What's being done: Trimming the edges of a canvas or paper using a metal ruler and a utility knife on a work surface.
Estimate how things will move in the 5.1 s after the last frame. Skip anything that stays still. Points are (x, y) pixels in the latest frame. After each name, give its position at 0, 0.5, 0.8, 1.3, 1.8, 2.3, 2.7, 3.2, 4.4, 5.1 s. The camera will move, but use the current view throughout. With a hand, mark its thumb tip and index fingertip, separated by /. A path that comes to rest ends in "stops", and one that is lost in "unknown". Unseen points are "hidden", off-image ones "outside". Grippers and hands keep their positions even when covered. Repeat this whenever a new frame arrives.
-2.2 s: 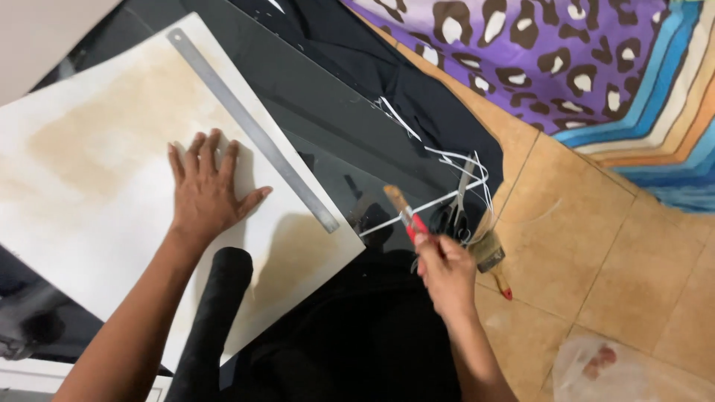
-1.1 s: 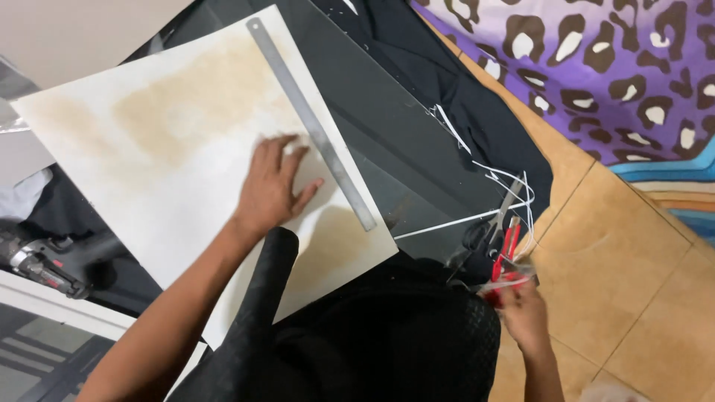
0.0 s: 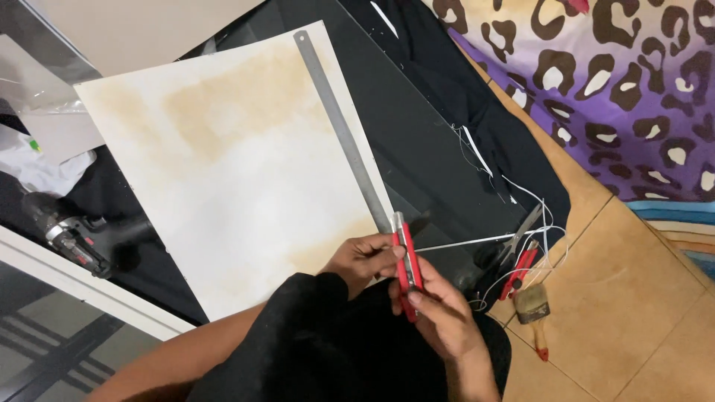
red utility knife with dark blade: (407, 266) (384, 251) (379, 252) (379, 258) (375, 254) (375, 255) (385, 259) (383, 252) (395, 245) (398, 238)
left hand: (402, 251)/(411, 256) (375, 233)/(397, 234) (376, 231)/(390, 229) (378, 230)/(388, 246) (375, 225)/(390, 237) (376, 230)/(392, 234) (383, 243)/(400, 252) (377, 242)/(401, 240) (382, 225)/(386, 208) (349, 113)/(322, 52)
right hand: (412, 292)/(396, 251) (393, 271)/(379, 251) (387, 275)/(388, 274) (389, 285)/(381, 270) (393, 272)/(374, 263) (385, 272)/(384, 256) (396, 259)/(395, 244) (383, 269)/(384, 251) (388, 250)/(385, 247) (384, 243)/(397, 231)

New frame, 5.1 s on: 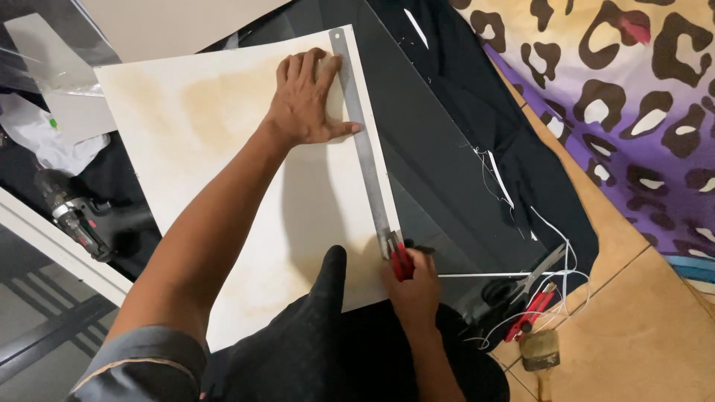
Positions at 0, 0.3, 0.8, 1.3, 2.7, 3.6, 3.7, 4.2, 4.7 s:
red utility knife with dark blade: (400, 261) (396, 255) (393, 249) (393, 248) (397, 257) (400, 255) (410, 256) stops
metal ruler: (362, 142) (365, 136) (367, 127) (367, 126) (369, 129) (370, 128) (372, 131) (375, 139) (372, 139)
left hand: (362, 125)/(340, 58) (366, 123)/(347, 51) (367, 121)/(350, 46) (368, 119)/(353, 46) (370, 129)/(352, 45) (371, 129)/(352, 46) (371, 129)/(353, 47) (375, 128)/(360, 52) unknown
right hand: (384, 266)/(401, 253) (381, 257)/(400, 248) (380, 250)/(395, 243) (380, 252)/(394, 242) (385, 254)/(404, 243) (386, 252)/(405, 244) (397, 254)/(409, 248) (396, 255)/(407, 251) (392, 251)/(406, 248)

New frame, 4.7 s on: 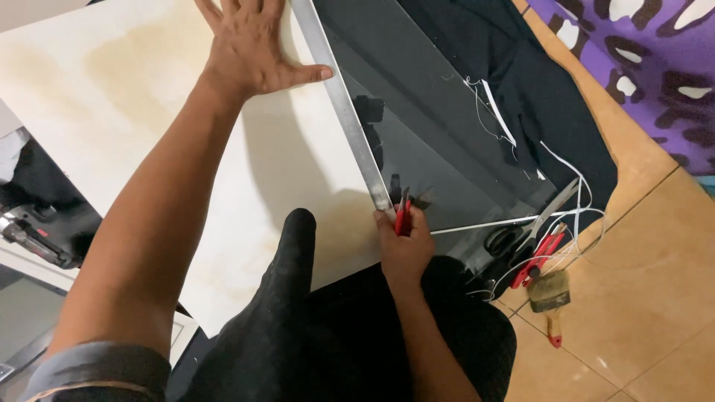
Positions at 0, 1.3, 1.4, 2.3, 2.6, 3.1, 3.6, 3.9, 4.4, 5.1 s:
red utility knife with dark blade: (402, 220) (402, 220) (401, 218) (444, 210) (437, 192) (420, 186) (421, 187) (420, 187) (417, 186) (421, 181)
metal ruler: (336, 85) (332, 83) (331, 81) (328, 73) (327, 70) (327, 75) stops
right hand: (378, 214)/(395, 208) (377, 214)/(391, 214) (376, 214)/(390, 216) (444, 217)/(451, 184) (435, 204)/(441, 176) (419, 202)/(433, 192) (425, 201)/(429, 198) (427, 200)/(437, 184) (420, 198)/(425, 191) (414, 196)/(431, 176)

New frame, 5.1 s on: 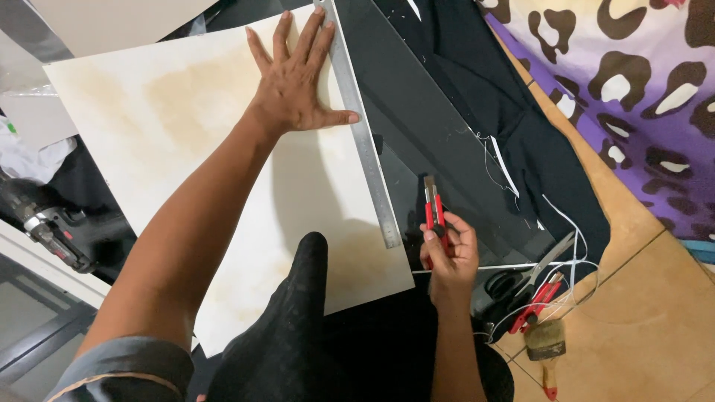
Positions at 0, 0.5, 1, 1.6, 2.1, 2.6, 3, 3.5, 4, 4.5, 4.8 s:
red utility knife with dark blade: (435, 220) (435, 220) (435, 219) (433, 217) (448, 222) (402, 236) (401, 236) (406, 232) (369, 53) (351, 37) (350, 37)
left hand: (359, 119)/(334, 23) (358, 123)/(338, 39) (358, 124)/(341, 40) (358, 123)/(340, 38) (358, 123)/(339, 36) (359, 122)/(341, 35) (359, 123)/(340, 36) (357, 122)/(332, 28) stops
right hand: (427, 233)/(443, 216) (425, 232)/(442, 209) (424, 232)/(442, 211) (424, 232)/(441, 211) (427, 232)/(441, 222) (383, 239)/(393, 238) (383, 239)/(395, 240) (389, 238)/(405, 222) (370, 80)/(376, 33) (351, 64)/(359, 20) (350, 65)/(359, 23)

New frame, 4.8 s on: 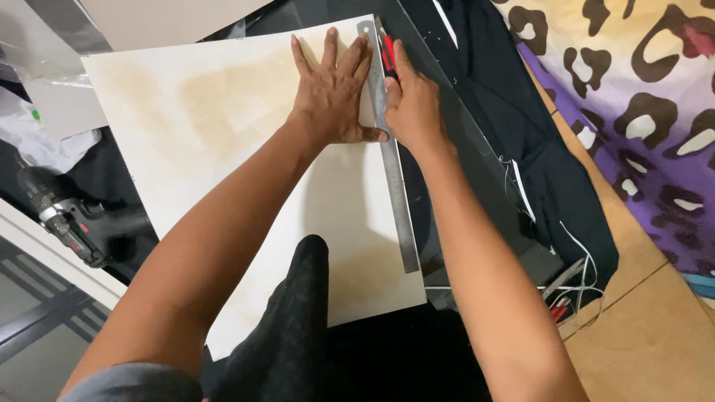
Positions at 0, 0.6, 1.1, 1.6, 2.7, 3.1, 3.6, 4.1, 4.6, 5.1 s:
red utility knife with dark blade: (388, 55) (385, 53) (384, 60) (389, 89) (406, 169) (408, 182) (411, 202) (412, 210) (439, 205) (431, 114)
left hand: (390, 138)/(371, 46) (388, 138)/(371, 47) (380, 131)/(372, 47) (387, 131)/(368, 61) (395, 142)/(370, 87) (393, 142)/(370, 97) (391, 141)/(376, 102) (391, 142)/(375, 105) (394, 140)/(368, 85) (380, 148)/(364, 54)
right hand: (385, 81)/(398, 41) (384, 81)/(394, 40) (378, 90)/(390, 47) (388, 116)/(397, 76) (408, 196)/(414, 157) (411, 211)/(416, 171) (416, 232)/(419, 190) (413, 237)/(419, 198) (420, 216)/(438, 187) (393, 129)/(428, 132)

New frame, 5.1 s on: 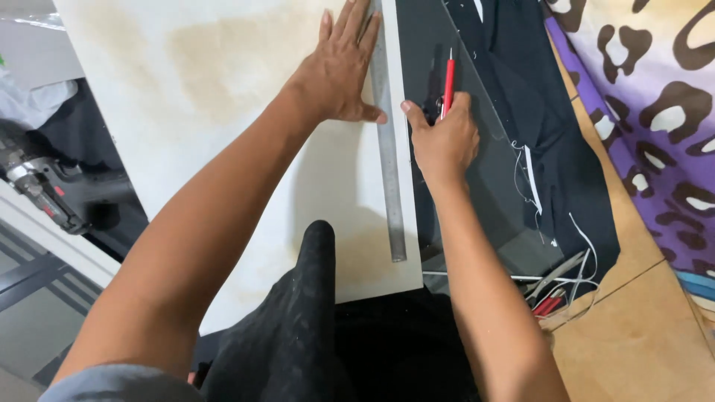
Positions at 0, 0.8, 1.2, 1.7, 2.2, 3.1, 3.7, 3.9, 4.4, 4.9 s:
red utility knife with dark blade: (448, 87) (410, 193) (404, 204) (495, 220) (455, 224) (435, 240) (404, 246) (406, 247) (409, 250) (440, 254)
metal ruler: (385, 125) (382, 113) (380, 111) (463, 97) (422, 94) (389, 159) (388, 157) (389, 166) (390, 174) (389, 173)
white sheet with tan stains: (257, 151) (257, 151) (255, 144) (216, 81) (224, 80) stops
left hand: (390, 122)/(380, 14) (249, 87)/(173, 47) (138, 128)/(103, 127) (39, 76)/(27, 88) (205, 77)/(159, 22) (394, 178)/(383, 100) (397, 182)/(378, 102) (395, 184)/(379, 108) (393, 186)/(385, 111) (395, 188)/(386, 112)
right hand: (405, 102)/(443, 108) (381, 204)/(412, 198) (386, 222)/(407, 210) (453, 221)/(472, 218) (419, 225)/(443, 217) (408, 238)/(419, 236) (394, 246)/(407, 234) (390, 250)/(409, 237) (392, 257)/(407, 248) (404, 252)/(419, 248)

